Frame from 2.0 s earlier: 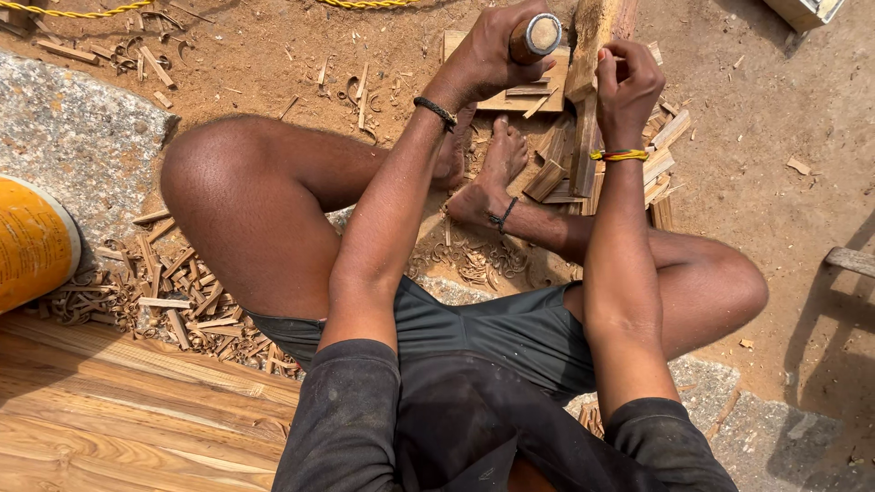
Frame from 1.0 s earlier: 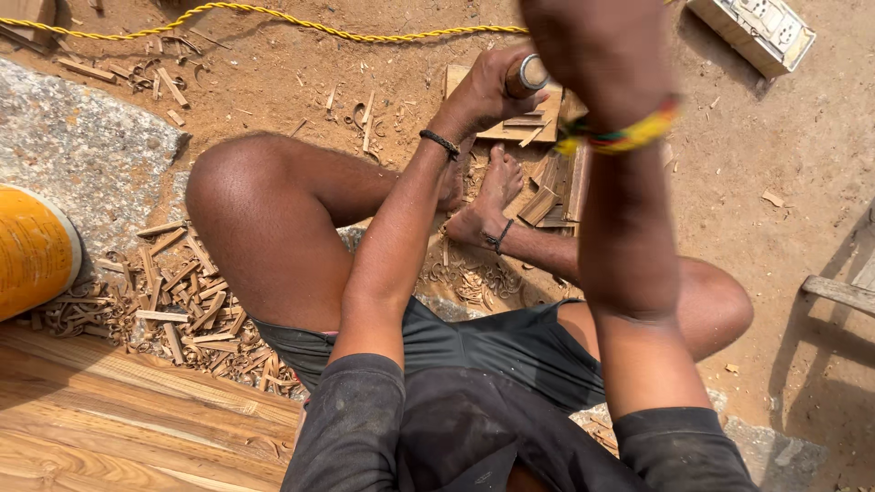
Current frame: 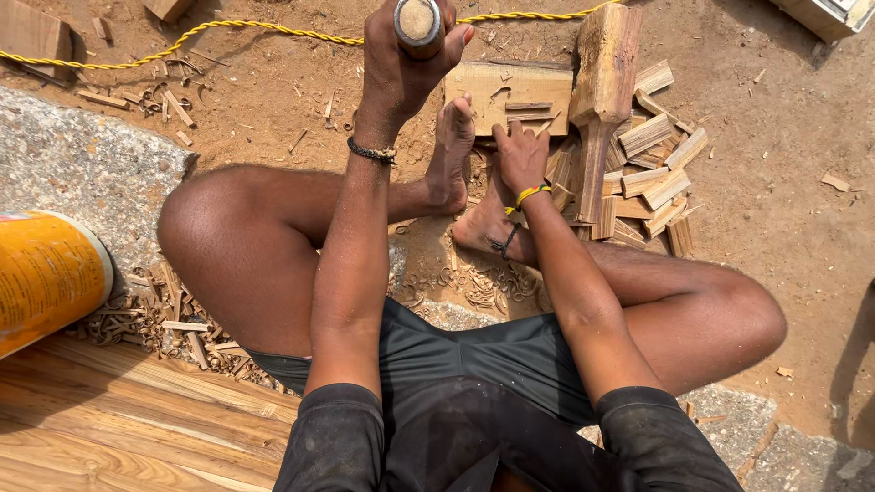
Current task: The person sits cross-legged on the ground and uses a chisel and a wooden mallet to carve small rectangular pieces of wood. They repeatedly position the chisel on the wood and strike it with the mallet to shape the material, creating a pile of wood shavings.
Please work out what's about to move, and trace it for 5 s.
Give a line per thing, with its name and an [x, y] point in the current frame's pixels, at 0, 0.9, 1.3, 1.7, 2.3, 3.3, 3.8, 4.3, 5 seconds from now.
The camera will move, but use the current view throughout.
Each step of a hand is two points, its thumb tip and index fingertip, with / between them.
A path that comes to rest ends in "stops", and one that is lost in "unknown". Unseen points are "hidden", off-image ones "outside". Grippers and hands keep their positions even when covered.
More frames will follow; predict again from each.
wide chisel with wooden handle: [418, 30] [333, 47] [284, 57] [273, 59] [273, 50] hidden hidden [95, 329] [239, 159]
bunch of thin wood strips: [528, 112] [528, 112] [528, 112] [520, 99] [519, 113] [464, 125] [262, 206] [213, 300] hidden
right hand: [504, 142]/[498, 130] [495, 128]/[510, 130] [459, 119]/[474, 108] [527, 119]/[535, 89] [531, 112]/[539, 103] [465, 108]/[472, 123] [278, 207]/[264, 172] [500, 58]/[499, 61] [584, 175]/[592, 142]

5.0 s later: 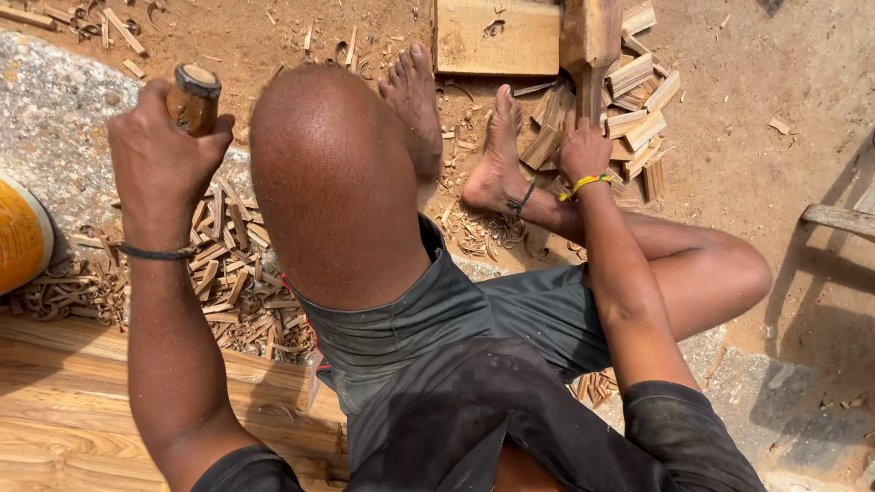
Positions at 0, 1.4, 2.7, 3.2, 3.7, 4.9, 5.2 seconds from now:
wide chisel with wooden handle: [193, 104] [207, 107] [204, 107] outside hidden [614, 39] [614, 24]
large wooden mallet: [591, 41] [591, 41] [591, 41] [600, 44] [595, 43] [607, 25] [662, 42]
small rectangular wood piece: hidden [425, 29] [490, 62] [491, 61] [491, 61] hidden hidden
left hand: [222, 122]/[171, 91] [234, 107]/[203, 101] [222, 122]/[202, 127] [149, 10]/outside unknown
right hand: [563, 145]/[573, 111] [437, 31]/[455, 20] [505, 55]/[501, 40] [591, 49]/[600, 39] [569, 119]/[616, 96] [584, 115]/[605, 109] [622, 116]/[635, 110]

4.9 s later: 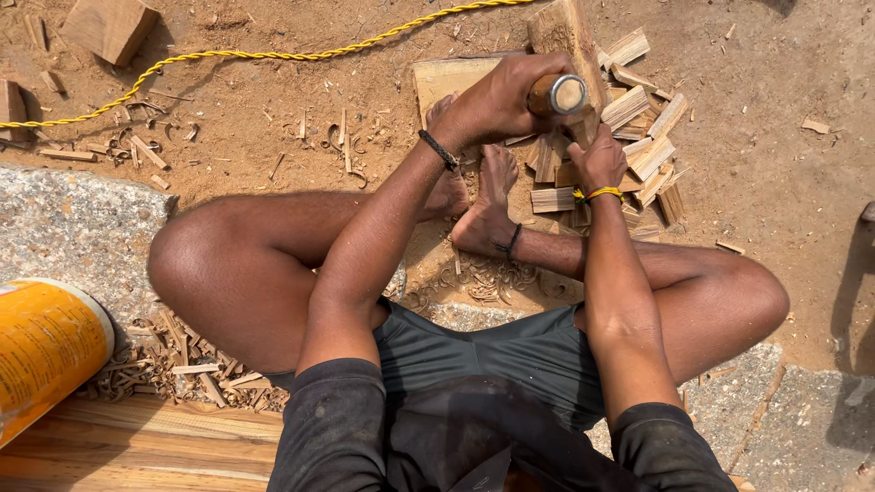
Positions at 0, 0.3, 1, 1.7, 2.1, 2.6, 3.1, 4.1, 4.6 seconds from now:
wide chisel with wooden handle: [551, 97] [550, 81] [523, 101] [506, 88] [497, 82] [515, 64] [545, 116] [516, 72] [528, 106]
large wooden mallet: [570, 61] [622, 73] [815, 123] [573, 123] [693, 155] [682, 154] [657, 156] stops
left hand: [562, 128]/[565, 88] [556, 115]/[558, 75] [536, 143]/[545, 102] [518, 119]/[524, 88] [515, 126]/[517, 77] [542, 104]/[537, 46] [549, 150]/[558, 108] [538, 122]/[538, 86] [530, 147]/[543, 106]
right hand: [571, 148]/[593, 138] [604, 147]/[618, 138] [657, 189]/[696, 187] [621, 197]/[675, 144] [636, 223]/[694, 198] [611, 235]/[636, 226] [595, 238]/[625, 223] [592, 237]/[620, 227] [593, 236]/[634, 216]

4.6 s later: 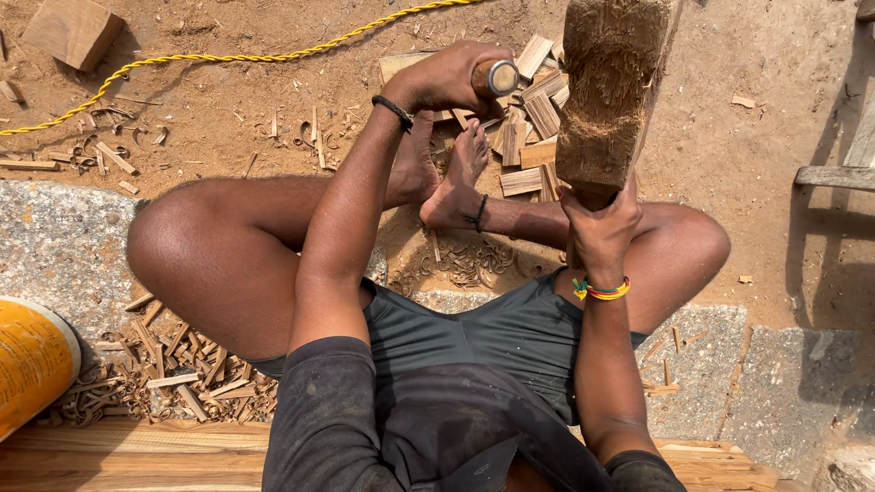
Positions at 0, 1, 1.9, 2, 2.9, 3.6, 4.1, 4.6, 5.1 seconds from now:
wide chisel with wooden handle: [492, 79] [491, 48] hidden hidden [483, 32] [499, 68] [481, 9] [501, 76] [497, 50]
large wooden mallet: [611, 102] [692, 90] [549, 88] [553, 88] [631, 112] [627, 109] [642, 95] [737, 67] [740, 64]
left hand: [497, 118]/[506, 79] [506, 91]/[503, 57] [494, 109]/[502, 75] [487, 118]/[495, 82] [518, 67]/[503, 23] [520, 99]/[514, 62] [511, 49]/[498, 0] [514, 104]/[510, 62] [519, 83]/[514, 29]
right hand: [563, 189]/[598, 166] [599, 178]/[656, 160] [590, 169]/[633, 124] [597, 169]/[633, 128] [596, 200]/[631, 187] [591, 198]/[627, 185] [589, 191]/[627, 170] [621, 163]/[675, 144] [621, 160]/[678, 143]

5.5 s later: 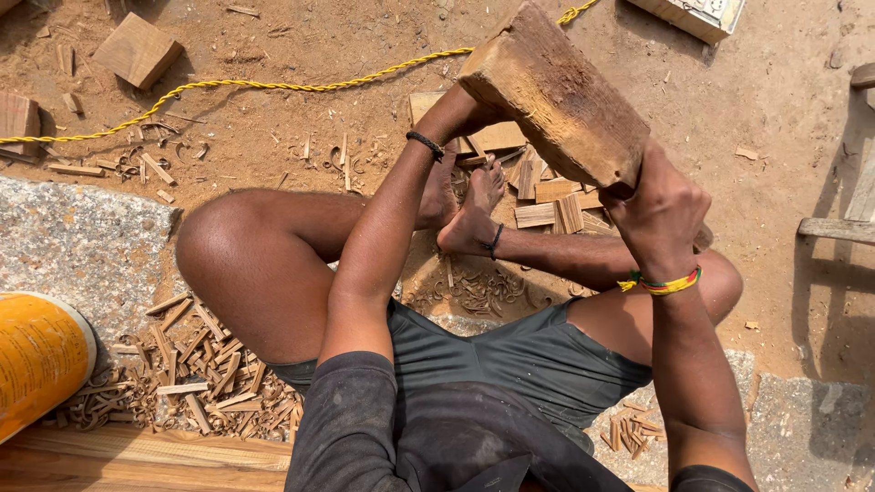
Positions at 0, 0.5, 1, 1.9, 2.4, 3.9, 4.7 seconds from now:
wide chisel with wooden handle: [512, 86] [506, 85] [500, 84] [500, 80] [501, 80] [459, 84] [555, 23]
large wooden mallet: [565, 107] [558, 114] [630, 125] [654, 119] [683, 97] [562, 122] [574, 83]
left hand: [517, 121]/[521, 96] [511, 128]/[512, 97] [521, 110]/[517, 70] [522, 108]/[514, 72] [519, 107]/[513, 76] [484, 108]/[474, 85] [568, 68]/outside
right hand: [607, 183]/[646, 146] [604, 191]/[636, 157] [608, 211]/[643, 200] [615, 208]/[645, 191] [621, 189]/[667, 170] [589, 200]/[621, 171] [593, 170]/[616, 151]

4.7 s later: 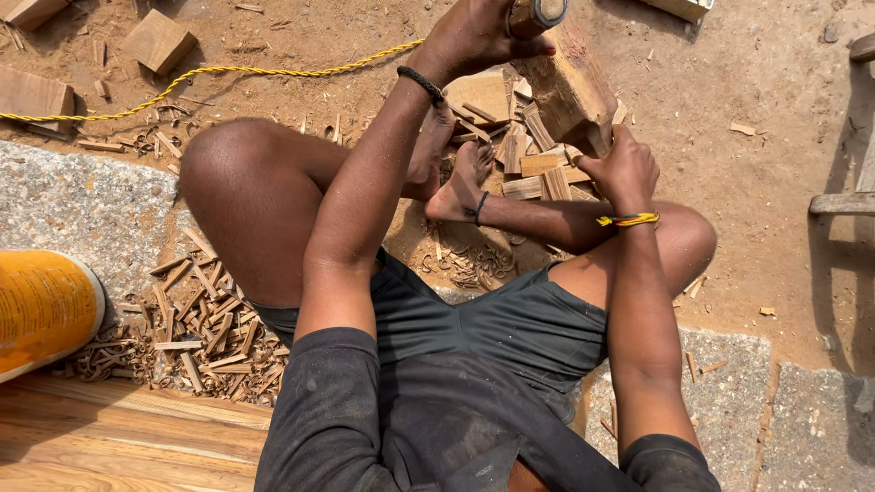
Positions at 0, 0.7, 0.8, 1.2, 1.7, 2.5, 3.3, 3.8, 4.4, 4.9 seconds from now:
wide chisel with wooden handle: [533, 16] [264, 115] [268, 136] [283, 125] [200, 65] [191, 65] hidden hidden outside hidden
large wooden mallet: [574, 93] [589, 122] [581, 131] [595, 126] [580, 93] stops
bunch of thin wood strips: [474, 120] [474, 120] [474, 120] [474, 120] [449, 114] [450, 146] [344, 157] [274, 262] [289, 229] [289, 229]
left hand: [548, 58]/outside [365, 128]/[350, 117] [364, 143]/[352, 132] [358, 128]/[343, 109] [240, 75]/[205, 38] [231, 78]/[191, 31] unknown
right hand: [587, 163]/[609, 145] [570, 166]/[599, 166] [570, 170]/[597, 166] [536, 131]/[560, 106] [443, 135]/[436, 95] [453, 134]/[441, 127] [308, 178]/[304, 172] [138, 262]/[86, 243] [413, 31]/[415, 25] outside

